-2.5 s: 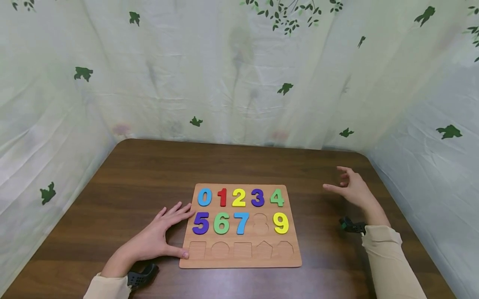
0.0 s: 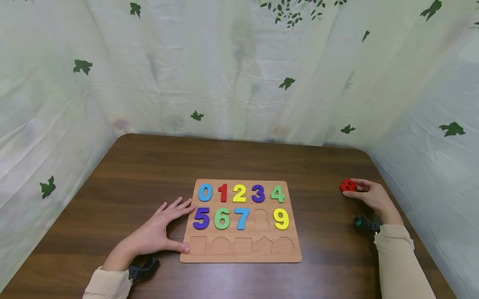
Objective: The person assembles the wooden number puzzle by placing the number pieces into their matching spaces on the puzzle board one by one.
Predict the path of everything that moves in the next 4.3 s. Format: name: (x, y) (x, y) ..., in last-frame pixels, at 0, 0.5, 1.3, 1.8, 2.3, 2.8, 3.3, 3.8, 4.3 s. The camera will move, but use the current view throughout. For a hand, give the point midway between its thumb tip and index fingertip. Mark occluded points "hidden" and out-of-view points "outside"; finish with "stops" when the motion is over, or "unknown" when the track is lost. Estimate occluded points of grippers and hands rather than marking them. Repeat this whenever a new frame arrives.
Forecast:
red number 8 puzzle piece: (348, 186) (341, 188) (313, 187) (300, 192) (289, 198) (280, 205) (269, 213) (262, 219) hidden
right hand: (340, 185) (332, 187) (305, 188) (292, 194) (280, 199) (272, 208) (261, 214) (253, 220) unknown

